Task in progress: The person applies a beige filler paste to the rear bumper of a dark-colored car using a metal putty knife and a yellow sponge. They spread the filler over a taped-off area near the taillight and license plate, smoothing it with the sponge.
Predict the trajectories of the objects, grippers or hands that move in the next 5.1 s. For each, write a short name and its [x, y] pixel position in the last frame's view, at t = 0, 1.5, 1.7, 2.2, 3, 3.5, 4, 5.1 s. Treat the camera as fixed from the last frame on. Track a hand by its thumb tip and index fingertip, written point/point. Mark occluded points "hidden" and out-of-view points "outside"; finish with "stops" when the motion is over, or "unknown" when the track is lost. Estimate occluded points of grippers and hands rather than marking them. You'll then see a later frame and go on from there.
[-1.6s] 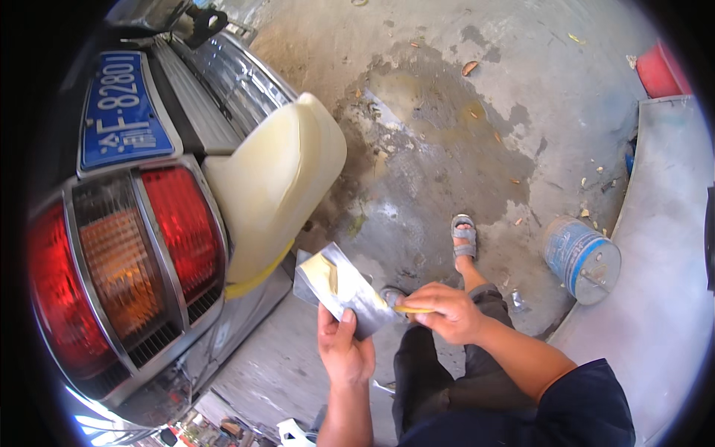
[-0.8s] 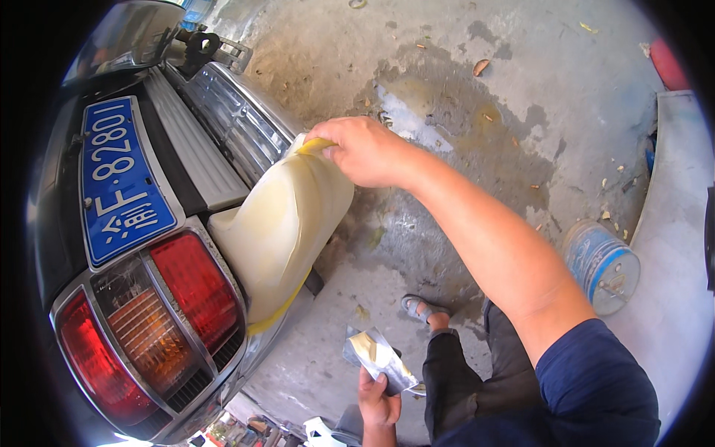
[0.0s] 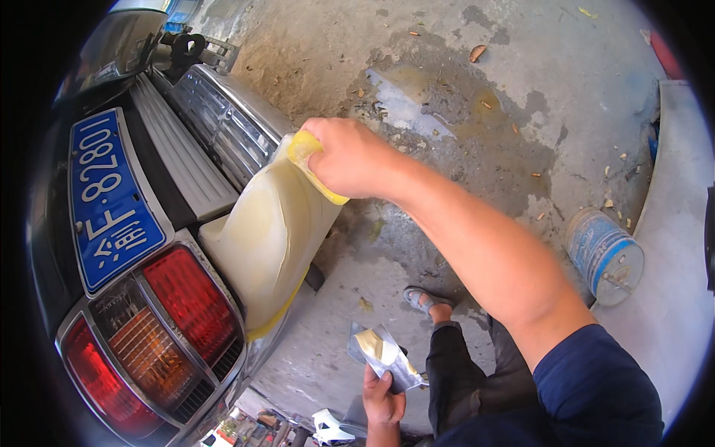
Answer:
yellow plastic spreader: [314, 165] [327, 243] [343, 182] [305, 179] [276, 308] [359, 378] [368, 359] [253, 282]
metal putty knives with beige filler: [383, 356] [358, 365] [353, 369] [359, 373] [342, 379] [331, 350] [325, 350] [382, 362]
left hand: [391, 374]/[377, 351] [363, 383]/[353, 360] [358, 388]/[349, 364] [364, 391]/[355, 368] [346, 395]/[339, 374] [337, 368]/[325, 343] [343, 370]/[324, 346] [401, 382]/[387, 363]
right hand: [320, 157]/[306, 149] [328, 242]/[330, 219] [349, 184]/[345, 162] [311, 178]/[287, 166] [300, 313]/[280, 307] [362, 382]/[353, 372] [392, 370]/[369, 364] [261, 268]/[249, 275]

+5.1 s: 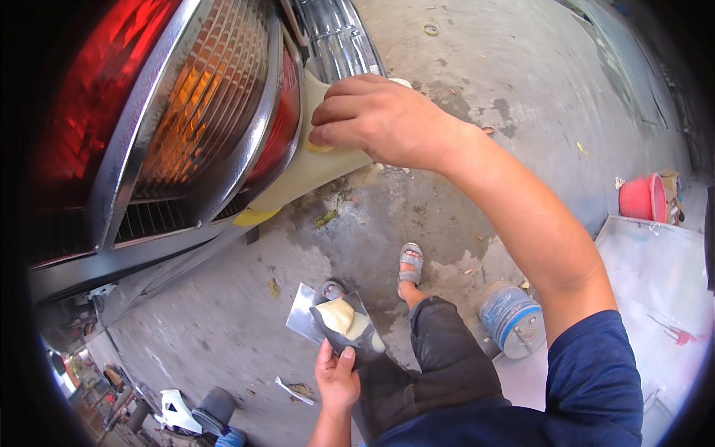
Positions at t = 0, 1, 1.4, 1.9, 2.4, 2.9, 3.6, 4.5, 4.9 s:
yellow plastic spreader: [320, 145] [346, 147] [274, 140] [306, 143] [274, 125] [234, 159] [250, 116] [274, 89] [275, 97]
metal putty knives with beige filler: [335, 322] [345, 327] [358, 325] stops
left hand: [352, 349]/[340, 325] [359, 352]/[347, 331] [378, 350]/[362, 329] [381, 346]/[366, 326] [379, 348]/[363, 328] [381, 349]/[364, 325] [377, 348]/[361, 328] stops
right hand: [347, 136]/[323, 136] [374, 149]/[358, 143] [298, 130]/[281, 131] [327, 182]/[323, 178] [300, 107]/[275, 118] [251, 143]/[247, 143] [271, 108]/[265, 109] [297, 80]/[281, 83] [250, 168]/[249, 161]

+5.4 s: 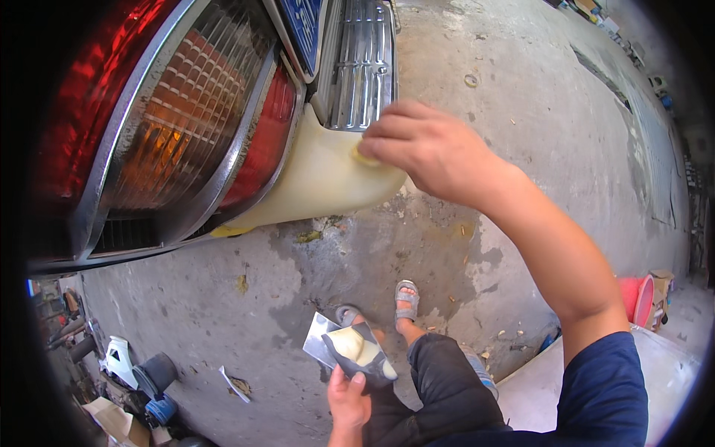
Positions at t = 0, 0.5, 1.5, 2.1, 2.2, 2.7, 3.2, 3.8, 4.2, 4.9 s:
yellow plastic spreader: [365, 155] [332, 133] [522, 297] [517, 269] [507, 288] [412, 127] [360, 148] [363, 132] hidden hidden
metal putty knives with beige filler: [349, 349] [365, 340] [423, 309] [434, 321] [415, 329] [386, 373] stops
right hand: [391, 156]/[376, 148] [350, 137]/[344, 132] [520, 312]/[521, 285] [532, 299]/[524, 291] [530, 318]/[515, 313] [435, 132]/[417, 120] [392, 148]/[378, 144] [400, 136]/[384, 134] [378, 156]/[353, 158] [426, 239]/[424, 232]

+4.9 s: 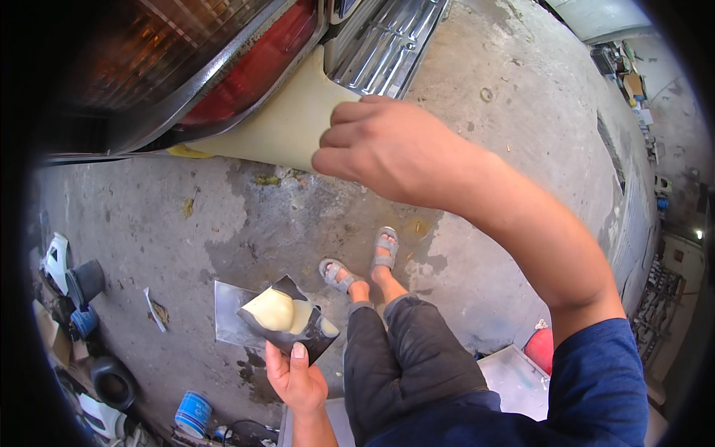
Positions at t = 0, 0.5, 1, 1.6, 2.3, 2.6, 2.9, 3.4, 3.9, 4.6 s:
yellow plastic spreader: hidden [319, 62] [337, 61] [357, 61] [335, 104] [330, 84] [326, 74] [321, 59] hidden hidden
right hand: [346, 170]/[347, 164] [355, 62]/[327, 53] [310, 146]/[305, 139] [400, 70]/[376, 57] [374, 97]/[342, 98] [369, 79]/[344, 74] [340, 127]/[340, 122] [357, 60]/[332, 53] [371, 153]/[370, 147] [359, 63]/[340, 51]

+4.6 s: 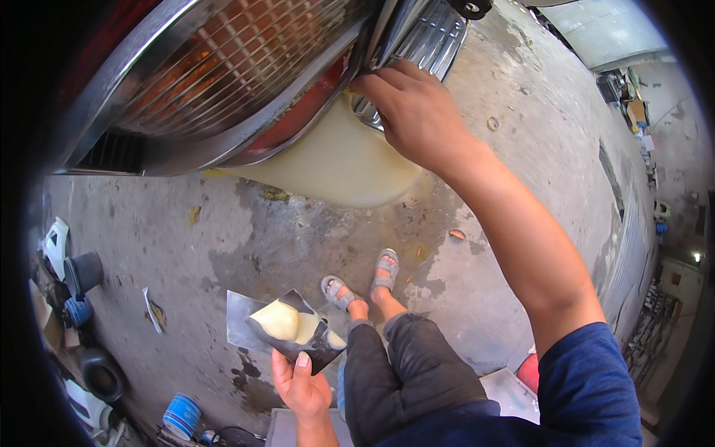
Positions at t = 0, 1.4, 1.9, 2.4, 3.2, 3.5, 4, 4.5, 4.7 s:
yellow plastic spreader: hidden [336, 147] [322, 143] [357, 129] [383, 166] [395, 204] [413, 265] [398, 302] [371, 305]
metal putty knives with beige filler: [285, 327] [284, 326] [290, 326] [289, 323] [289, 322] [289, 323] [296, 312] [308, 305] [305, 289]
left hand: [305, 358]/[284, 325] [304, 358]/[281, 325] [309, 357]/[288, 324] [310, 357]/[289, 323] [309, 357]/[286, 323] [308, 356]/[285, 321] [314, 354]/[293, 309] [336, 354]/[315, 307] [337, 345]/[317, 300]
right hand: [379, 103]/[362, 91] [368, 145]/[349, 141] [358, 159]/[353, 149] [386, 143]/[375, 133] [402, 173]/[395, 165] [394, 203]/[391, 194] [427, 298]/[419, 276] [407, 346]/[394, 337] [385, 349]/[371, 338]

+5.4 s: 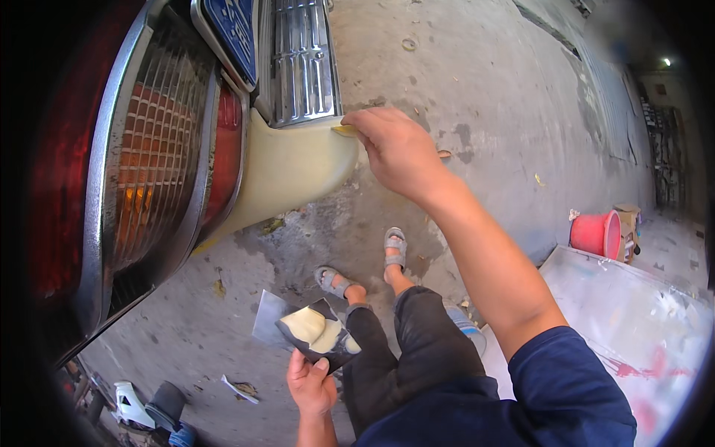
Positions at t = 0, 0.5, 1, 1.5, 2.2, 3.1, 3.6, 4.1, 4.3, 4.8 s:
yellow plastic spreader: [346, 131] [317, 180] [376, 137] [370, 164] [367, 126] [337, 190] [365, 345] [369, 131] [319, 172] [387, 136]
metal putty knives with beige filler: [305, 327] [298, 330] [295, 333] [298, 329] [302, 325] [302, 326] [296, 323] [280, 325] stops
left hand: [324, 362]/[307, 331] [315, 363]/[297, 330] [309, 367]/[289, 332] [312, 364]/[292, 329] [318, 361]/[298, 326] [316, 360]/[295, 322] [304, 357]/[280, 317] [290, 360]/[267, 320] stops
right hand: [369, 135]/[351, 121] [341, 208]/[324, 181] [387, 147]/[378, 131] [381, 176]/[370, 157] [379, 133]/[369, 118] [366, 206]/[350, 194] [388, 345]/[375, 341] [386, 145]/[375, 127] [339, 199]/[329, 182] [402, 148]/[391, 130]

